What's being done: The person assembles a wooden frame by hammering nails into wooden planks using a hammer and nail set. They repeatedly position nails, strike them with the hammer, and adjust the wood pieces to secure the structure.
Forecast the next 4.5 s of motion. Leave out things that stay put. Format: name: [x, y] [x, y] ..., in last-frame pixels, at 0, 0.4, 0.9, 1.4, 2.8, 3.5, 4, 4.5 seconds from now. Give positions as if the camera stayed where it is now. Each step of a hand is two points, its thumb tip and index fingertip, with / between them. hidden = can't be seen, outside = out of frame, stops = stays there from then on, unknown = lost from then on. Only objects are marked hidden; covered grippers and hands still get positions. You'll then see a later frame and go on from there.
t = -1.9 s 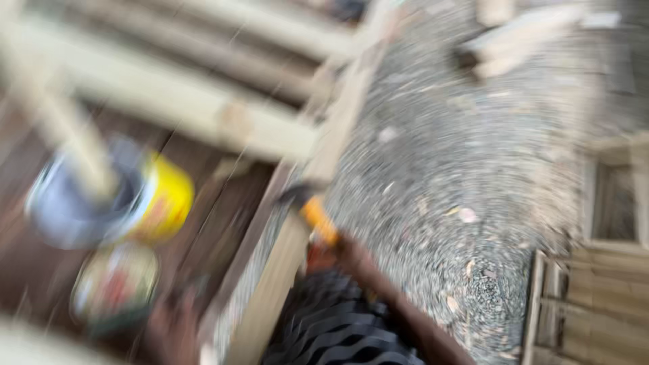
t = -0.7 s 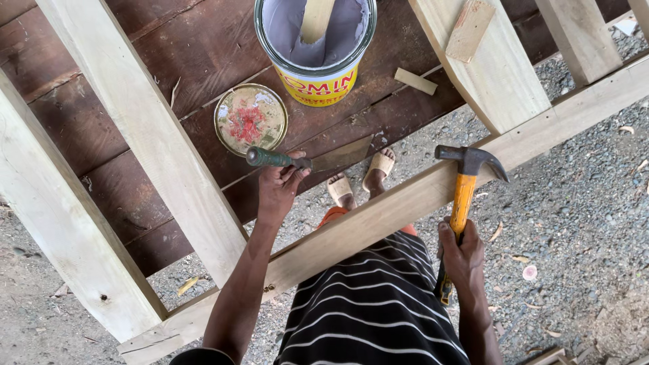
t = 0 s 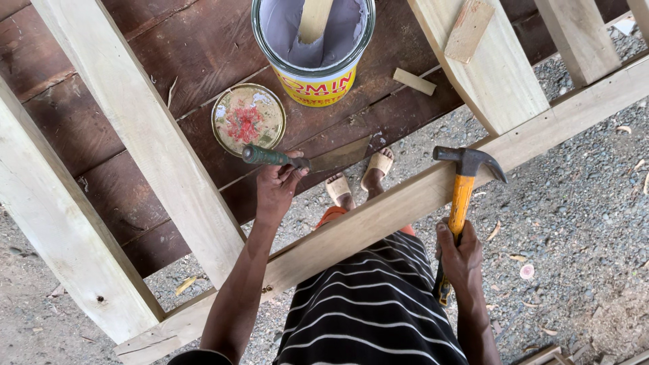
claw hammer with orange and black handle: [460, 204] [462, 202] [465, 202] [437, 189] [575, 250] [450, 175] [390, 188] [381, 192]
chisel with green handle: [278, 158] [286, 155] [297, 152] [310, 142] [319, 150] [312, 133] [299, 128] [294, 156]
left hand: [305, 171]/[297, 156] [310, 169]/[303, 155] [315, 171]/[309, 156] [321, 167]/[309, 154] [322, 171]/[316, 148] [321, 160]/[310, 149] [317, 154]/[308, 146] [315, 172]/[307, 158]
right hand: [444, 225]/[443, 228] [444, 226]/[443, 228] [448, 232]/[446, 230] [429, 223]/[427, 216] [470, 272]/[482, 237] [440, 226]/[441, 217] [401, 223]/[403, 218] [385, 218]/[389, 214]

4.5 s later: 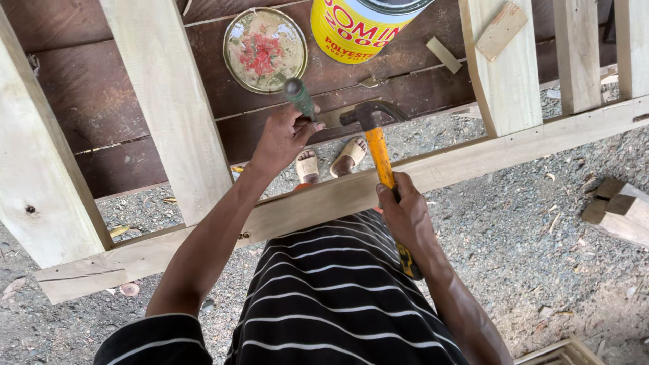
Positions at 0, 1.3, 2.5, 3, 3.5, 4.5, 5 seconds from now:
claw hammer with orange and black handle: [381, 162] [390, 158] [410, 168] [393, 171] [403, 169] [433, 141] [416, 158]
chisel with green handle: [303, 103] [291, 114] [331, 129] [293, 87] [311, 91] [330, 101] [278, 82]
left hand: [320, 126]/[315, 110] [313, 130]/[310, 115] [326, 136]/[323, 114] [315, 114]/[308, 100] [317, 116]/[311, 99] [326, 127]/[321, 112] [305, 113]/[298, 98]
right hand: [381, 187]/[383, 186] [386, 183]/[383, 185] [416, 199]/[422, 180] [393, 201]/[390, 193] [402, 199]/[396, 198] [423, 181]/[426, 183] [413, 186]/[411, 190]

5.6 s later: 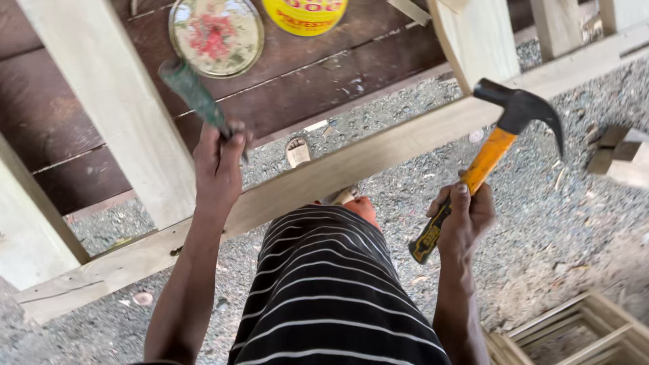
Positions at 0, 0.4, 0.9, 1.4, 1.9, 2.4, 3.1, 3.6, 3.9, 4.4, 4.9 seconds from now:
claw hammer with orange and black handle: [487, 162] [476, 240] [411, 271] [362, 223] [361, 218] [366, 248] [455, 299] [629, 236] outside outside outside
chisel with green handle: [206, 107] [420, 248] [380, 276] [338, 227] [334, 224] [339, 252] [424, 291] [563, 234] outside outside outside
small thin wood shim: [325, 105] [325, 105] [325, 105] [325, 105] [321, 134] [402, 184] [502, 277] [439, 158] [447, 114] [475, 95] [469, 88]
left hand: [242, 135]/[241, 131] [406, 266]/[396, 272] [362, 235]/[356, 232] [319, 144]/[314, 141] [328, 137]/[324, 132] [397, 193]/[401, 180] [498, 284]/[510, 278] [437, 166]/[438, 157] [450, 128]/[445, 104] [468, 106]/[461, 94] [455, 106]/[439, 88]
right hand: [459, 183]/[455, 176] [464, 253]/[452, 252] [397, 270]/[393, 272] [350, 220]/[349, 224] [349, 216]/[348, 218] [357, 249]/[352, 249] [443, 293]/[439, 289] [597, 230]/[595, 226] outside outside outside

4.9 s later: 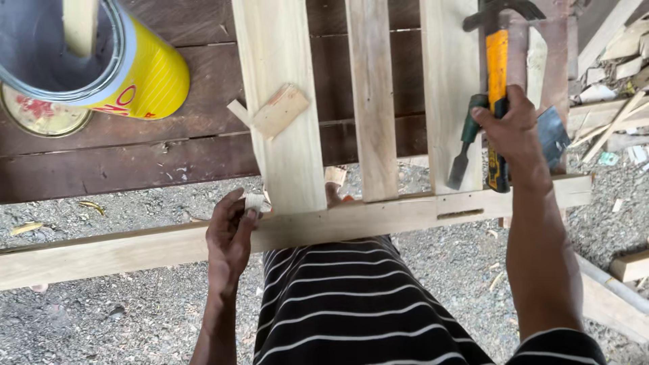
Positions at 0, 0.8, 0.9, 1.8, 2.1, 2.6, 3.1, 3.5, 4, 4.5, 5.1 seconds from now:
claw hammer with orange and black handle: [497, 76] [534, 99] [533, 105] [470, 207] [463, 190] [483, 206] [490, 228] [465, 244] [449, 248] [460, 250] [434, 248]
small thin wood shim: [255, 203] [380, 203] [387, 204] [420, 219] [425, 219] [410, 193] [424, 188] [428, 193] [422, 197] [416, 195] [403, 199]
left hand: [251, 212]/[241, 191] [371, 210]/[378, 202] [374, 212]/[377, 204] [401, 223]/[396, 214] [407, 244]/[415, 216] [399, 204]/[404, 193] [411, 195]/[420, 184] [405, 200]/[418, 189] [399, 206]/[412, 197] [394, 209]/[396, 197] [386, 211]/[386, 203]
right hand: [475, 108]/[489, 99] [508, 131]/[527, 116] [505, 130]/[523, 114] [438, 233]/[451, 215] [436, 223]/[448, 213] [456, 223]/[465, 222] [470, 241]/[473, 240] [465, 267]/[466, 248] [452, 280]/[452, 251] [464, 278]/[459, 254] [443, 277]/[433, 253]

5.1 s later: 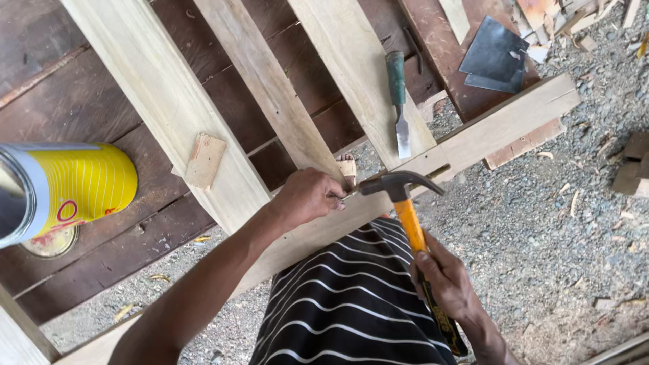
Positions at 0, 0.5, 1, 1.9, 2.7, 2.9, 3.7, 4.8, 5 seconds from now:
claw hammer with orange and black handle: [411, 227] [442, 221] [409, 225] [423, 219] [408, 222] [418, 218] [454, 273] [403, 245] [407, 243]
left hand: [342, 210]/[342, 201] [342, 206]/[339, 200] [337, 208]/[330, 203] [334, 208]/[314, 197] [323, 230]/[314, 195] [326, 229]/[313, 197] [331, 210]/[322, 205] [332, 232]/[321, 210] [331, 234]/[322, 209]
right hand: [426, 255]/[413, 231] [446, 244]/[432, 236] [422, 247]/[407, 250] [427, 239]/[417, 238] [416, 244]/[403, 234] [427, 239]/[414, 223] [438, 274]/[444, 260] [397, 266]/[409, 245] [403, 266]/[408, 255]

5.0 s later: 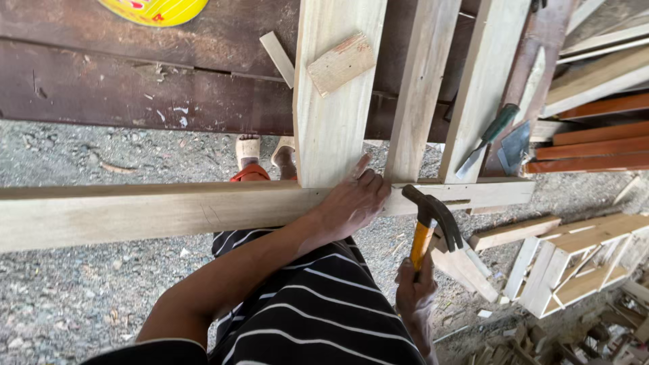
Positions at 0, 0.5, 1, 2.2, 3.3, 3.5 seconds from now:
claw hammer with orange and black handle: [420, 244] [442, 266] [413, 250] [520, 186] [486, 99] [482, 103]
chisel with green handle: [487, 138] [487, 138] [487, 138] [487, 132] [431, 125] [432, 125]
left hand: [381, 211]/[383, 185] [386, 197]/[392, 181] [383, 195]/[390, 187] [504, 132]/[499, 110] [448, 124]/[433, 118] [449, 122]/[432, 117]
right hand: [410, 261]/[411, 253] [425, 281]/[439, 262] [401, 262]/[416, 247] [506, 198]/[503, 194] [498, 122]/[492, 110] [497, 126]/[487, 116]

